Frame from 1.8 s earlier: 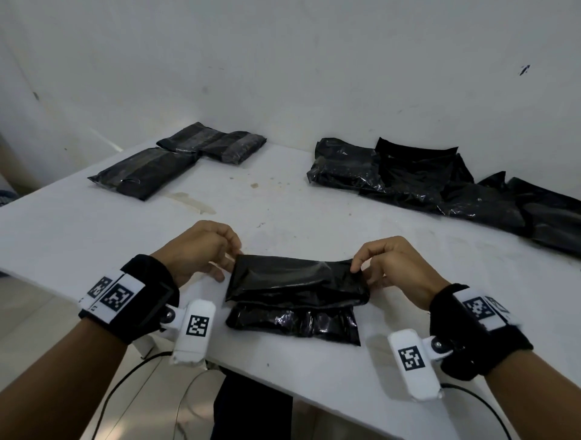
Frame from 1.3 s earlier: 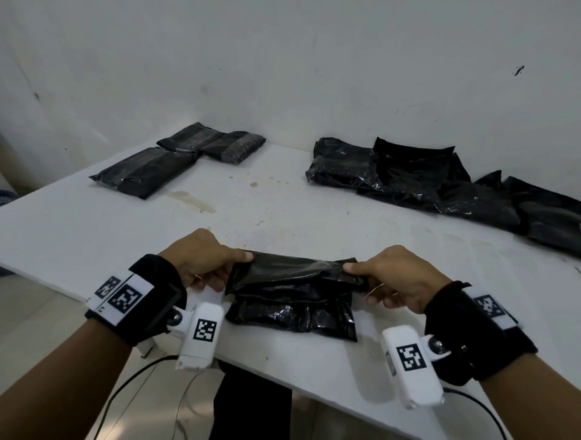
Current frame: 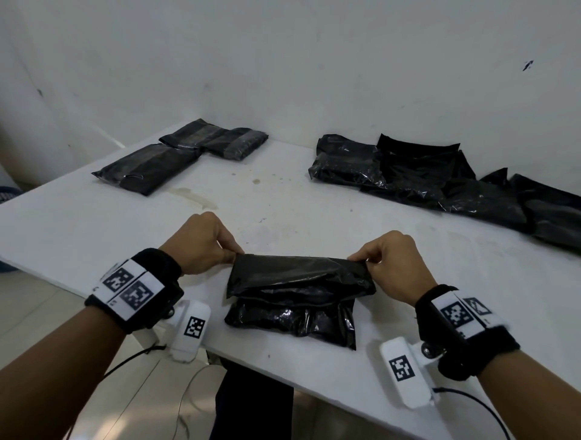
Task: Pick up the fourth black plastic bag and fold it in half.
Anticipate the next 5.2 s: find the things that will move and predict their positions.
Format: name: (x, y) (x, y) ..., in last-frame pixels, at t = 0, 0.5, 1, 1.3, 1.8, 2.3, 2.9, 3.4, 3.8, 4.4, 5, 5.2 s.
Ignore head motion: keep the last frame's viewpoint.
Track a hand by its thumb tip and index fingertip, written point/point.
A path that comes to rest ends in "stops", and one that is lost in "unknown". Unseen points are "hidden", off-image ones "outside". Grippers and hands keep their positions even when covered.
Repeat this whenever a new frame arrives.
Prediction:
black plastic bag: (298, 296) (295, 295) (294, 300) (292, 303) (291, 306) (292, 305) (291, 303) (297, 307) (294, 302) (303, 278) (300, 271) (301, 271)
left hand: (233, 258)/(244, 256) (238, 229)/(222, 263) (241, 287)/(231, 298) (252, 307)/(235, 291) (251, 304)/(227, 274) (260, 338)/(264, 321) (265, 343)/(263, 318) (289, 276)/(292, 251) (283, 300)/(268, 255) (292, 269)/(284, 237) (288, 286)/(274, 239) (288, 286)/(273, 240)
right hand: (373, 265)/(347, 262) (376, 260)/(383, 281) (354, 301)/(352, 309) (345, 299)/(342, 308) (346, 322)/(370, 321) (325, 340)/(317, 327) (315, 353)/(306, 317) (311, 283)/(307, 259) (290, 351)/(319, 268) (301, 311)/(329, 253) (312, 304)/(331, 250) (312, 304)/(330, 251)

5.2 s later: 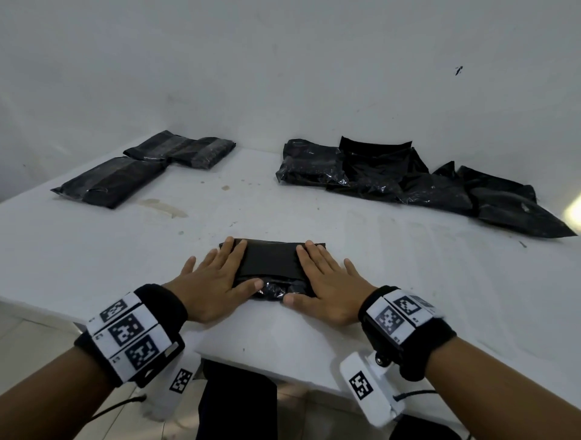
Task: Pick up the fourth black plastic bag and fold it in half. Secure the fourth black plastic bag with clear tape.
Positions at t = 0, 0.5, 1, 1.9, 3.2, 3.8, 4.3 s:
strip of clear tape: hidden hidden hidden hidden (360, 234) (380, 217) (363, 206)
left hand: (260, 281)/(243, 241) (308, 238)/(306, 229) (315, 272)/(309, 260) (312, 272)/(307, 262) (308, 273)/(307, 265) (316, 278)/(316, 280) (300, 316)/(335, 292)
right hand: (283, 297)/(298, 246) (336, 239)/(340, 233) (359, 212)/(358, 200) (365, 206)/(359, 209) (375, 202)/(370, 212) (400, 149)/(394, 165) (420, 62)/(405, 81)

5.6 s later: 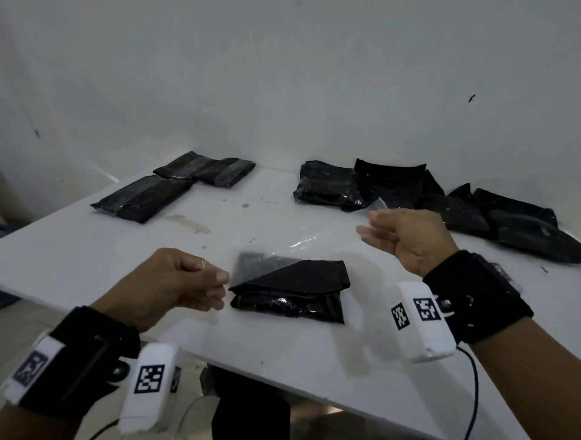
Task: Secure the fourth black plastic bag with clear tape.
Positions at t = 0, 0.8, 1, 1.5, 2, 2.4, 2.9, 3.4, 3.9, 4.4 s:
strip of clear tape: (295, 249) (286, 276) (286, 281) (286, 291) (287, 293) (288, 290) (287, 292) (287, 295) (286, 297) (291, 299)
left hand: (231, 281)/(224, 286) (216, 269)/(210, 271) (216, 275)/(210, 278) (218, 286)/(209, 293) (222, 286)/(211, 293) (234, 267)/(212, 286) (237, 278)/(212, 282) (240, 285)/(215, 279) (241, 287)/(205, 266) (290, 299)/(294, 299)
right hand: (368, 217)/(373, 217) (356, 279)/(361, 277) (357, 282)/(362, 276) (357, 286)/(363, 278) (353, 296)/(359, 280) (348, 299)/(357, 291) (340, 307)/(355, 294) (334, 311)/(350, 290) (329, 315)/(346, 292) (334, 314)/(351, 293)

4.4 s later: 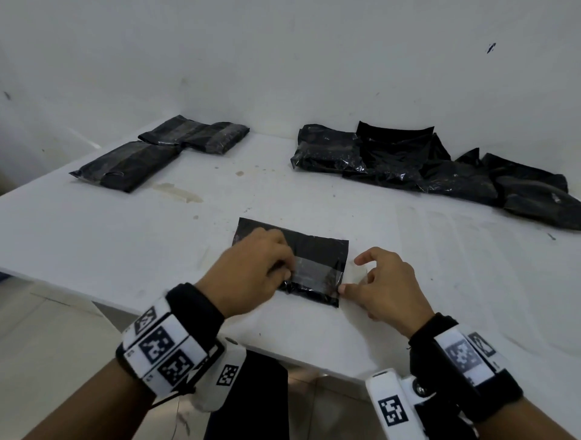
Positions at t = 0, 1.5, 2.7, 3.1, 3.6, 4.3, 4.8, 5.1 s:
black plastic bag: (289, 261) (311, 251) (317, 247) (317, 255) (307, 244) (327, 204) (324, 203) (315, 210)
strip of clear tape: (290, 269) (313, 264) (313, 265) (315, 262) (307, 252) (323, 212) (324, 213) (315, 224)
left hand: (290, 270)/(293, 270) (338, 280)/(346, 219) (348, 274)/(350, 205) (234, 233)/(223, 239) (244, 264)/(234, 256) (249, 207)/(259, 215) (276, 204)/(279, 210) (283, 220)/(283, 218)
right hand: (335, 285)/(353, 263) (342, 275)/(343, 258) (341, 247)/(344, 251) (354, 237)/(338, 247) (324, 239)/(329, 240) (359, 205)/(340, 194) (356, 207)/(334, 193) (342, 215)/(320, 200)

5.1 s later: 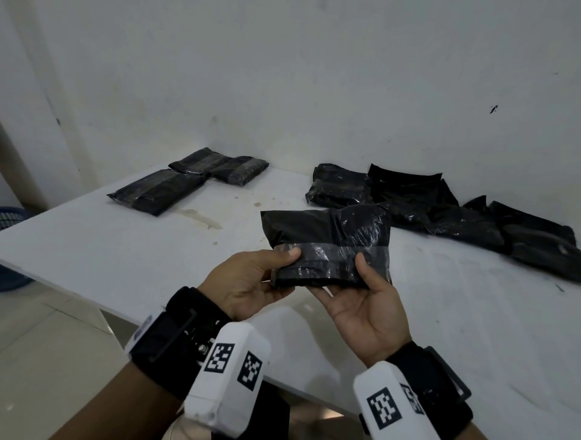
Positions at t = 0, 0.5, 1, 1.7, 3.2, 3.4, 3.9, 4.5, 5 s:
black plastic bag: (329, 247) (309, 272) (314, 290) stops
strip of clear tape: (328, 259) (308, 283) (312, 300) stops
left hand: (300, 254)/(298, 252) (278, 277)/(272, 275) (284, 288)/(272, 288) (312, 321)/(303, 270) (296, 304)/(289, 290) (283, 305)/(281, 291) (313, 309)/(290, 293) (286, 295)/(292, 279) (307, 311)/(307, 277)
right hand: (353, 253)/(333, 238) (342, 291)/(343, 278) (339, 313)/(353, 309) (319, 325)/(325, 275) (321, 316)/(320, 297) (330, 318)/(324, 298) (314, 313)/(317, 298) (334, 310)/(319, 295) (315, 332)/(312, 285)

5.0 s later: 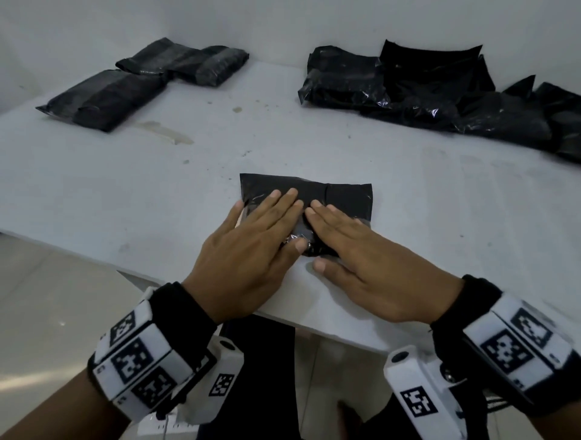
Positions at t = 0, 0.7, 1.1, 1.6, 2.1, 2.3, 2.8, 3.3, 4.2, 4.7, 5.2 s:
black plastic bag: (306, 214) (306, 214) (306, 215) (306, 215) (307, 215) (307, 215) (307, 213) (307, 213) (312, 167) (319, 153) (315, 194)
strip of clear tape: (304, 225) (304, 223) (304, 223) (309, 227) (307, 224) (307, 225) (308, 225) (309, 223) (347, 149) (304, 144) (312, 208)
left hand: (301, 237)/(302, 195) (271, 235)/(280, 192) (272, 234)/(287, 194) (295, 226)/(305, 205) (278, 222)/(283, 200) (272, 219)/(283, 202) (271, 224)/(300, 196) (264, 221)/(298, 199) (335, 171)/(329, 175) (268, 140)/(296, 126) (271, 181)/(275, 187)
right hand: (313, 260)/(308, 204) (329, 256)/(330, 204) (335, 249)/(324, 206) (333, 267)/(318, 232) (345, 266)/(330, 232) (340, 243)/(334, 239) (340, 251)/(330, 210) (354, 256)/(348, 214) (406, 224)/(392, 201) (354, 163)/(313, 181) (343, 202)/(331, 196)

